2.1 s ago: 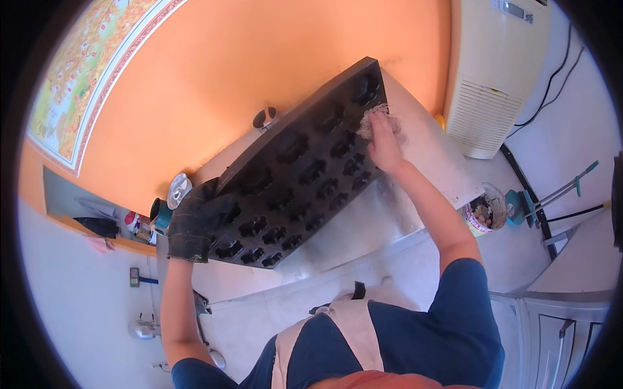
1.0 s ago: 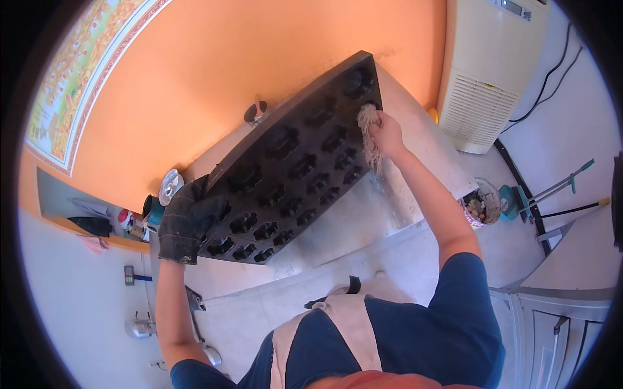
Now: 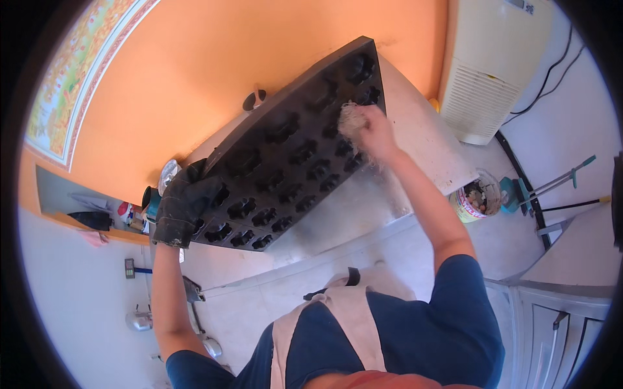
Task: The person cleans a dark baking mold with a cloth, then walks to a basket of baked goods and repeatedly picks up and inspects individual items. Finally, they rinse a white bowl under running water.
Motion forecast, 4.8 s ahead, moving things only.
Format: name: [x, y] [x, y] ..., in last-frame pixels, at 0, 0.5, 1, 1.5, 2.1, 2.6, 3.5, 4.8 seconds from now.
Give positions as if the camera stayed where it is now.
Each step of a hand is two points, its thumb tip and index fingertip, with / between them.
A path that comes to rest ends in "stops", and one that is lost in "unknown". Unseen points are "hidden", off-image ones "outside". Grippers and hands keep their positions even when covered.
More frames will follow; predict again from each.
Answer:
frayed beige cleaning rag: [352, 124] [389, 132] [380, 147] [376, 149] [381, 114] [361, 155] [269, 154] [391, 153]
left hand: [215, 187]/[213, 168] [216, 184]/[210, 167] [215, 187]/[210, 173] [210, 180]/[210, 167] [212, 180]/[213, 164] [216, 176]/[216, 162] [212, 180]/[209, 162] [200, 175]/[200, 164]
right hand: [362, 128]/[355, 110] [377, 139]/[378, 119] [378, 140]/[381, 136] [384, 151]/[377, 140] [378, 120]/[375, 107] [355, 167]/[353, 151] [277, 162]/[274, 142] [377, 166]/[381, 150]

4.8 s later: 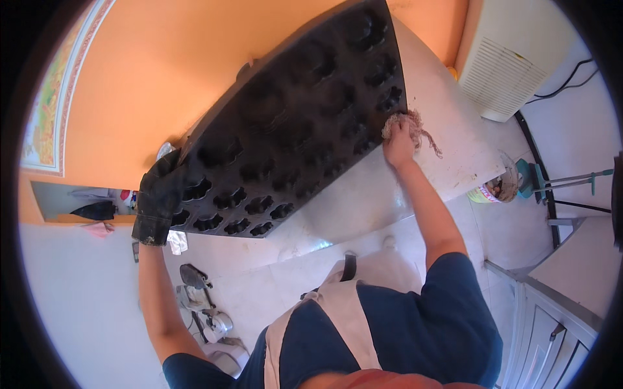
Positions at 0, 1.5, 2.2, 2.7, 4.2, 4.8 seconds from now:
dark baking mold tray: [287, 136] [304, 179] [294, 184] [294, 183] [295, 180] [300, 186]
frayed beige cleaning rag: [404, 127] [407, 135] [369, 155] [367, 178] [249, 240] [348, 133]
left hand: [182, 169]/[182, 155] [222, 172]/[224, 171] [293, 261]/[278, 249] [264, 256]/[275, 246] [268, 261]/[279, 253] [254, 263]/[267, 256]
right hand: [388, 141]/[392, 124] [420, 135]/[412, 117] [362, 150]/[371, 148] [349, 196]/[349, 192] [247, 236]/[250, 231] [340, 120]/[341, 118]

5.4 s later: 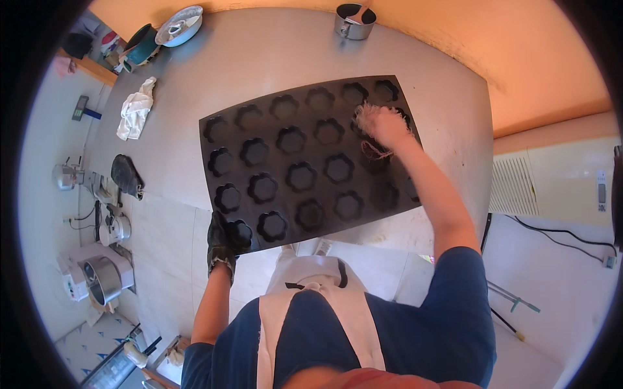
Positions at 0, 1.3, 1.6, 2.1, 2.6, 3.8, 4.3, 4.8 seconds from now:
dark baking mold tray: [311, 159] [288, 157] [284, 158] [292, 158] [306, 159] [302, 160] [305, 151] [301, 146]
frayed beige cleaning rag: [370, 123] [269, 116] [240, 135] [234, 157] [405, 155] [326, 201] [254, 217] [182, 138]
left hand: [217, 209]/[230, 206] [234, 220]/[245, 218] [236, 221]/[246, 218] [234, 219]/[242, 217] [219, 208]/[233, 205] [227, 213]/[225, 201] [245, 221]/[253, 218] [185, 271]/[193, 271]
right hand: [371, 124]/[371, 120] [266, 106]/[270, 107] [232, 124]/[237, 123] [221, 175]/[228, 173] [411, 151]/[413, 140] [313, 219]/[313, 210] [248, 207]/[246, 198] [167, 185]/[167, 162]

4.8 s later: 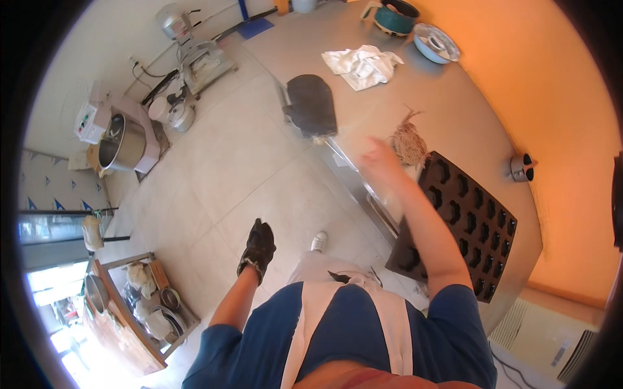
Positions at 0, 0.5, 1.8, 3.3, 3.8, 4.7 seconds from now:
dark baking mold tray: [459, 226] [459, 226] [459, 226] [488, 296] [449, 303] [376, 372]
black oven mitt: [311, 105] [305, 107] [460, 384] [420, 349] [384, 383] outside
left hand: [262, 227]/[268, 232] [289, 245]/[284, 247] [367, 230]/[366, 224] [454, 323]/[462, 312] [429, 299]/[433, 292] [383, 341]/[374, 337]
right hand: [357, 159]/[366, 139] [323, 114]/[321, 118] [444, 370]/[457, 346] [436, 344]/[448, 324] [404, 363]/[410, 356] outside

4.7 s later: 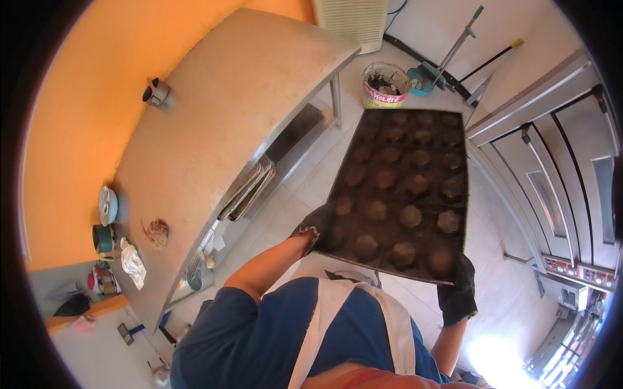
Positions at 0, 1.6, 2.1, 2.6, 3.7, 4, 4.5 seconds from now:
black oven mitt: [458, 290] hidden [371, 178] [298, 146] [186, 205] hidden hidden
left hand: [337, 205]/[344, 210] [283, 215]/[283, 207] [323, 194]/[323, 195] [270, 151]/[270, 139] [236, 280]/[238, 279] outside unknown
right hand: [442, 271]/[450, 256] [333, 135]/[331, 136] [361, 184]/[357, 168] [285, 156]/[270, 137] [219, 233]/[212, 233] [247, 303]/[246, 312] [361, 328]/[366, 334]

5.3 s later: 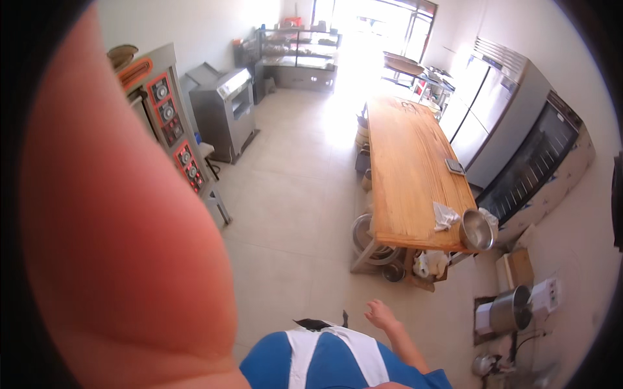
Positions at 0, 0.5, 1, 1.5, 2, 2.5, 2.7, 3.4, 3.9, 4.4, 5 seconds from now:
left hand: [157, 134]/[137, 129] [283, 144]/[273, 135] [376, 89]/[396, 79] [330, 108]/[333, 105] [314, 108]/[313, 110] [291, 120]/[288, 123] [298, 109]/[296, 112] [376, 74]/[376, 79] [380, 62]/[381, 64] [387, 64]/[388, 62] [393, 68]/[392, 66]
right hand: [366, 316]/[368, 308] [354, 264]/[355, 257] [355, 210]/[358, 210] [363, 165]/[364, 166] [360, 146]/[360, 148] [360, 108]/[361, 110] [362, 88]/[361, 90] [380, 60]/[383, 59] [398, 81]/[398, 81] [410, 75]/[409, 74] [404, 77]/[402, 75]

